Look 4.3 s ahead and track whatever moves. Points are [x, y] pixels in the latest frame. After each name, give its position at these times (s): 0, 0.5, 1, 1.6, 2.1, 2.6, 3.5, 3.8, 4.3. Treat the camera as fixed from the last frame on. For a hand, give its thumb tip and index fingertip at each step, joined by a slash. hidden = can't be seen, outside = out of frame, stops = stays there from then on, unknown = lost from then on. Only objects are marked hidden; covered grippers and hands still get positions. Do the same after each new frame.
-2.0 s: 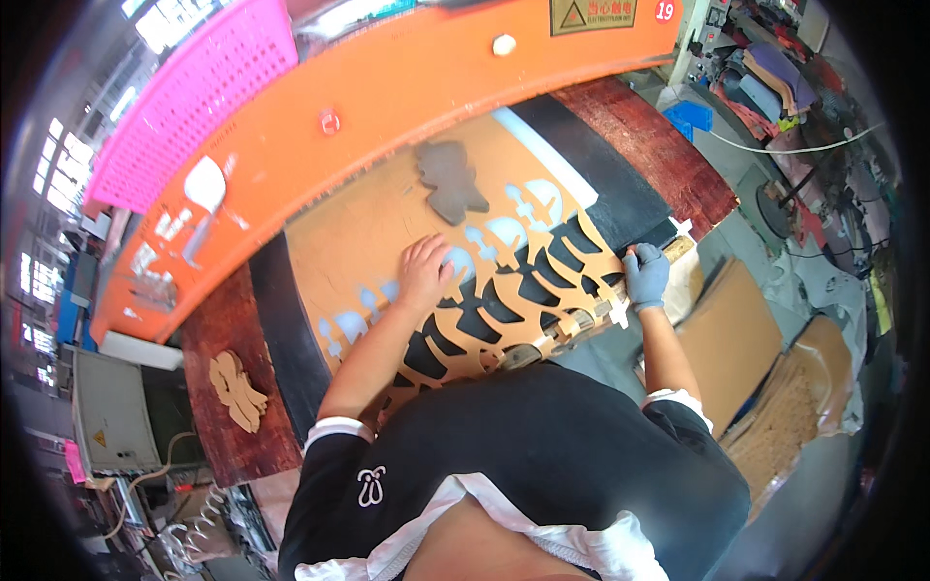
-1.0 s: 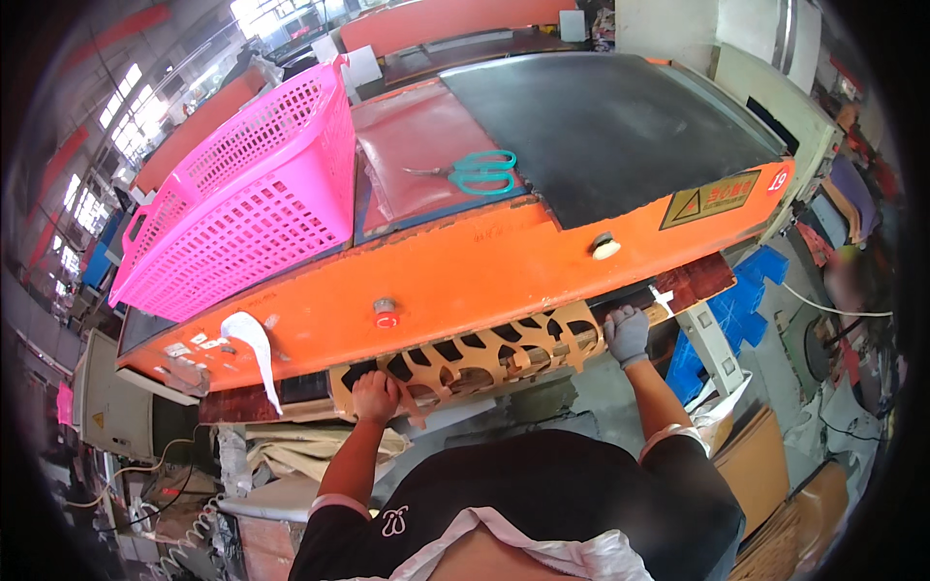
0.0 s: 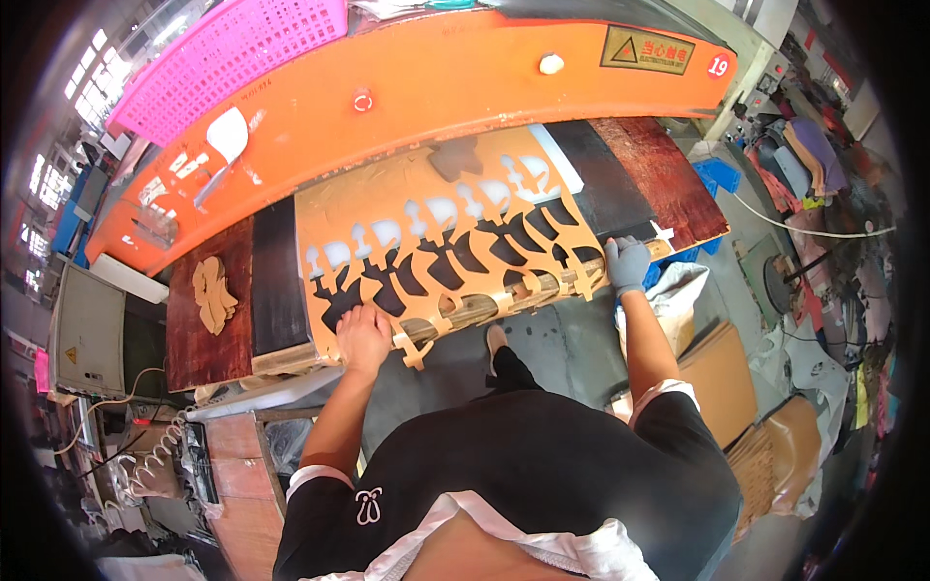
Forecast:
grey metal cutting die: [455, 157] [455, 157] [455, 157] [499, 242] [535, 222] [536, 224] [539, 221] [539, 222] [532, 217]
tan leather sheet with cut-outs: [436, 240] [450, 302] [453, 342] [466, 315] stops
red wooden sliding table with black mat: [440, 232] [450, 276] [458, 289] stops
left hand: [379, 315]/[373, 317] [408, 421]/[401, 426] [405, 464]/[397, 466] [471, 308]/[463, 282] [471, 311]/[464, 287] [524, 321]/[526, 297] [525, 320]/[528, 295] [523, 320]/[526, 294] [513, 319]/[515, 292]
right hand: [608, 241]/[613, 250] [595, 288]/[606, 266] [534, 297]/[549, 268] [504, 295]/[523, 263] [538, 274]/[559, 237] [543, 284]/[565, 243] [591, 251]/[591, 239] [580, 271]/[579, 253] [524, 274]/[554, 243]

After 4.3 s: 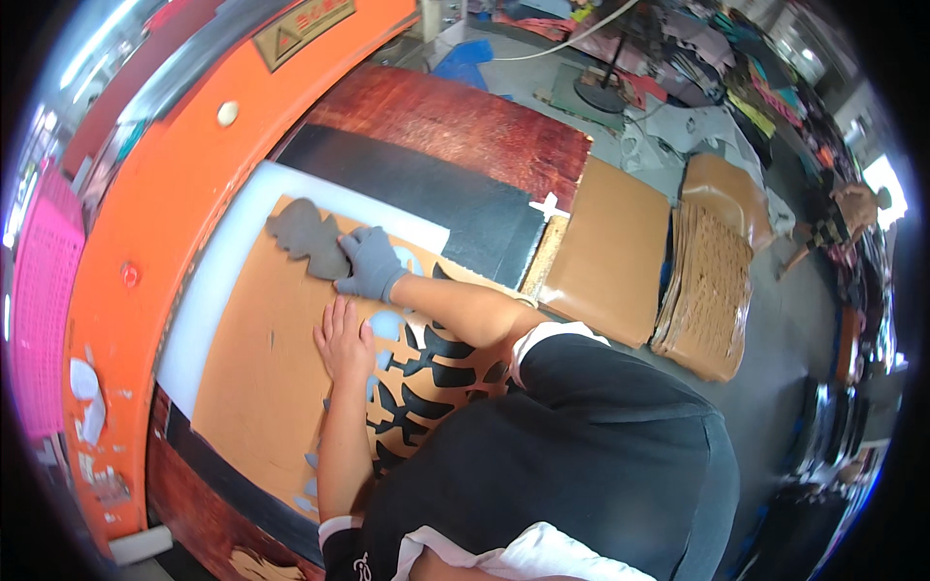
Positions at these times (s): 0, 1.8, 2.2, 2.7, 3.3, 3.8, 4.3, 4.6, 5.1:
left hand: [366, 326]/[349, 304] [328, 309]/[317, 292] [327, 307]/[315, 289] [329, 309]/[319, 289] [333, 311]/[322, 292] [359, 313]/[344, 294] stops
right hand: [340, 285]/[343, 239] [629, 431]/[628, 434] [600, 385]/[599, 384] [612, 419]/[611, 422] [606, 400]/[607, 401] [622, 396]/[626, 392] [751, 242]/[750, 236] [724, 259]/[723, 253] [612, 384]/[612, 381]

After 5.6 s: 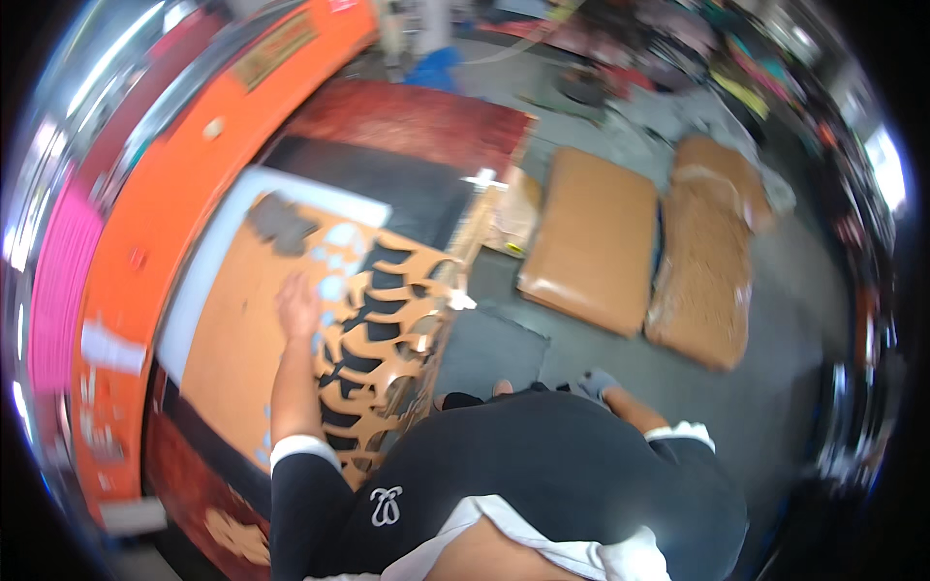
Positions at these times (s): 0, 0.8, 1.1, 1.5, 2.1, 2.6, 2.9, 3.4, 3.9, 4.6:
red wooden sliding table with black mat: [291, 305] [291, 305] [291, 305] [291, 305] [291, 305] [291, 305] [291, 305] [291, 305] [291, 305] [296, 344]
left hand: [313, 290]/[304, 275] [299, 288]/[290, 272] [315, 293]/[309, 277] [330, 283]/[319, 270] [325, 288]/[314, 277] [324, 291]/[313, 279] [328, 286]/[318, 277] [328, 286]/[318, 275] [328, 298]/[314, 283] [343, 472]/[341, 477]
right hand: [576, 383]/[581, 381] [567, 380]/[572, 379] [541, 302]/[539, 282] [228, 523]/[193, 536] [201, 178]/[195, 187] [275, 211]/[245, 237] [299, 252]/[282, 227] [347, 238]/[343, 213] [350, 234]/[338, 220] [386, 198]/[379, 190]

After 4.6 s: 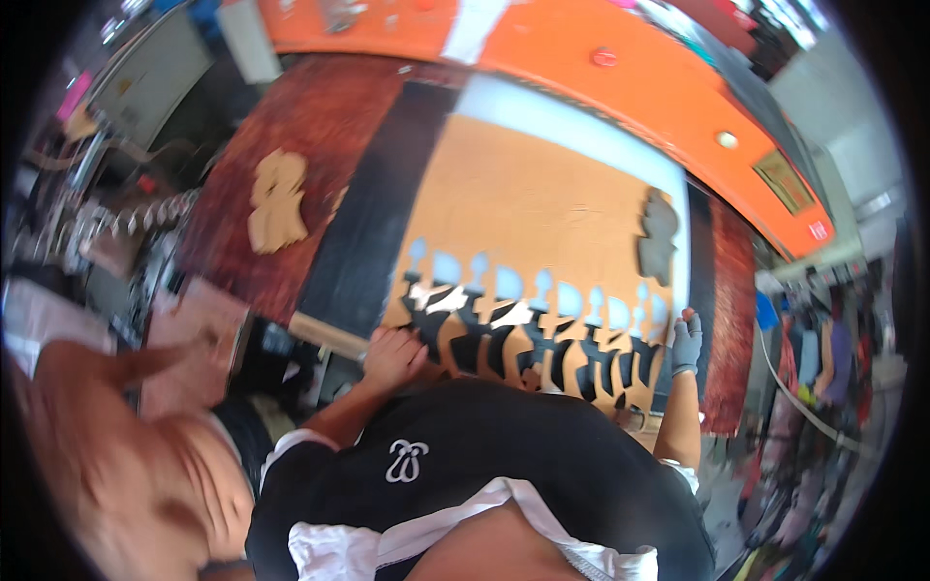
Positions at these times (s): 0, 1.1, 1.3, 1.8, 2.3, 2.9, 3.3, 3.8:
grey metal cutting die: [657, 235] [657, 235] [657, 235] [657, 235] [657, 235] [657, 235] [653, 229] [714, 303]
tan leather sheet with cut-outs: [535, 276] [533, 288] [525, 299] [511, 280] [524, 291] [544, 291] [546, 265] [557, 269]
red wooden sliding table with black mat: [526, 240] [540, 259] [526, 272] [532, 257] [535, 245] [534, 260] [535, 237] [535, 237]
left hand: [424, 348]/[418, 346] [407, 319]/[401, 323] [403, 311]/[395, 314] [392, 286]/[383, 287] [396, 304]/[388, 305] [408, 332]/[400, 336] [445, 295]/[448, 273] [512, 290]/[520, 257]
right hand: [678, 325]/[682, 313] [717, 334]/[709, 328] [727, 311]/[713, 306] [635, 375]/[633, 375] [639, 387]/[637, 388] [658, 372]/[665, 369] [623, 255]/[649, 254] [695, 322]/[703, 321]

